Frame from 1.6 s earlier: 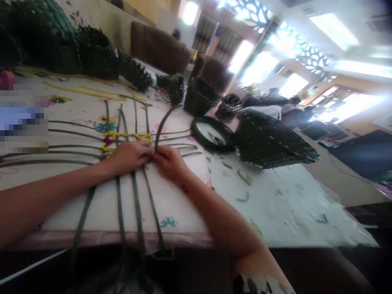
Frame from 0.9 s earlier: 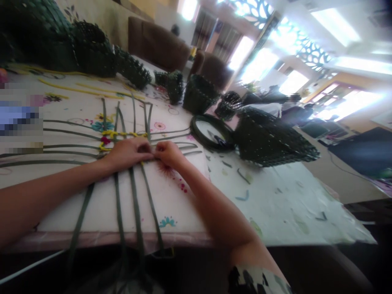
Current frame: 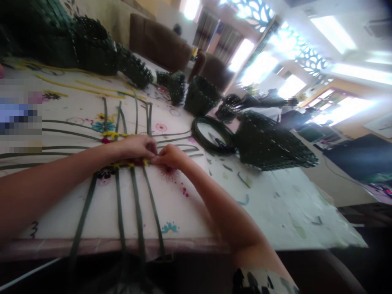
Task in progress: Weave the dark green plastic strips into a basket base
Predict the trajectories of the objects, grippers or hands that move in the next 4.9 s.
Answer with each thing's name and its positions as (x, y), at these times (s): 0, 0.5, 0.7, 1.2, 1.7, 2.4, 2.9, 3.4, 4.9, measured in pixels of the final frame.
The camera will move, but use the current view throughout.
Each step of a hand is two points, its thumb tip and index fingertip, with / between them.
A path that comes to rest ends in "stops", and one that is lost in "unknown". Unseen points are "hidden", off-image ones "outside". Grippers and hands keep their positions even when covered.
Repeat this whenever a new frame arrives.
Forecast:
left hand: (152, 158)/(154, 156) (151, 155)/(153, 156) (152, 154)/(154, 153) (143, 176)/(147, 167) (147, 154)/(141, 155) (144, 156)/(140, 154) (145, 157)/(144, 153) (129, 181)/(137, 166) (134, 159)/(131, 157)
right hand: (150, 162)/(163, 164) (150, 163)/(162, 165) (150, 162)/(163, 166) (149, 162)/(162, 164) (146, 160)/(162, 166) (139, 163)/(154, 164) (141, 164)/(148, 155) (138, 165)/(148, 155) (147, 169)/(154, 167)

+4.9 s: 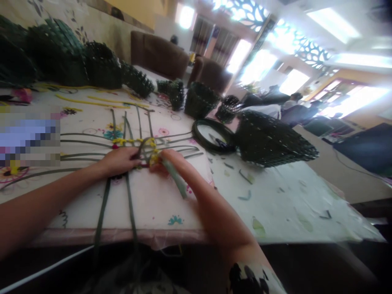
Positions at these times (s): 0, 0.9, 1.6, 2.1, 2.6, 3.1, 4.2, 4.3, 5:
left hand: (141, 162)/(139, 160) (142, 162)/(142, 160) (127, 181)/(130, 174) (129, 161)/(125, 160) (129, 163)/(129, 161) (128, 164)/(128, 162) (109, 170)/(109, 172) (109, 170)/(110, 172) (108, 174)/(112, 169)

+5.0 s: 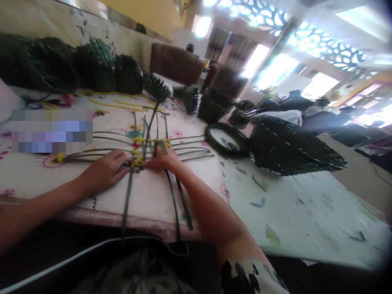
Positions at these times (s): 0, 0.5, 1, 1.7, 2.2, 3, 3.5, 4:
left hand: (128, 168)/(131, 164) (126, 172)/(136, 170) (124, 171)/(136, 176) (128, 173)/(131, 183) (126, 178)/(133, 178) (129, 168)/(135, 169) (137, 161)/(138, 158) (138, 163)/(138, 158)

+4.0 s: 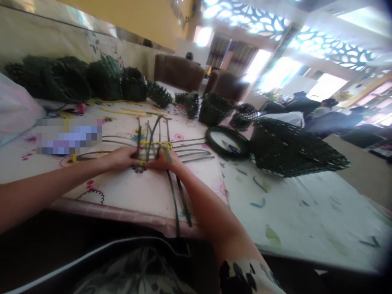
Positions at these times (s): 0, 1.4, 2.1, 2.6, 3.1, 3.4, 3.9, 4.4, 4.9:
woven base of dark green strips with yellow binding: (154, 154) (158, 153) (154, 142) (156, 150) (153, 151) (151, 156) (156, 153) stops
left hand: (142, 164)/(142, 160) (137, 155)/(140, 154) (135, 135)/(138, 134) (141, 135)/(140, 134) unknown
right hand: (143, 165)/(155, 158) (164, 162)/(169, 158) (197, 162)/(196, 150) (168, 194)/(167, 178) (156, 199)/(159, 181) (157, 208)/(154, 203) (172, 171)/(168, 165) (169, 171)/(166, 171) (168, 165)/(172, 169)

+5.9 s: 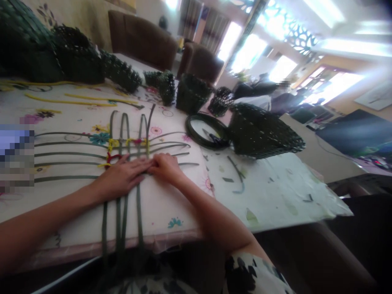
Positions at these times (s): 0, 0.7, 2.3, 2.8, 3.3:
left hand: (143, 176)/(153, 167) (134, 188)/(144, 175) (142, 167)/(138, 165) unknown
right hand: (148, 169)/(153, 168) (145, 169)/(151, 166) (134, 171)/(139, 171) (127, 181)/(133, 181) (135, 178)/(138, 181)

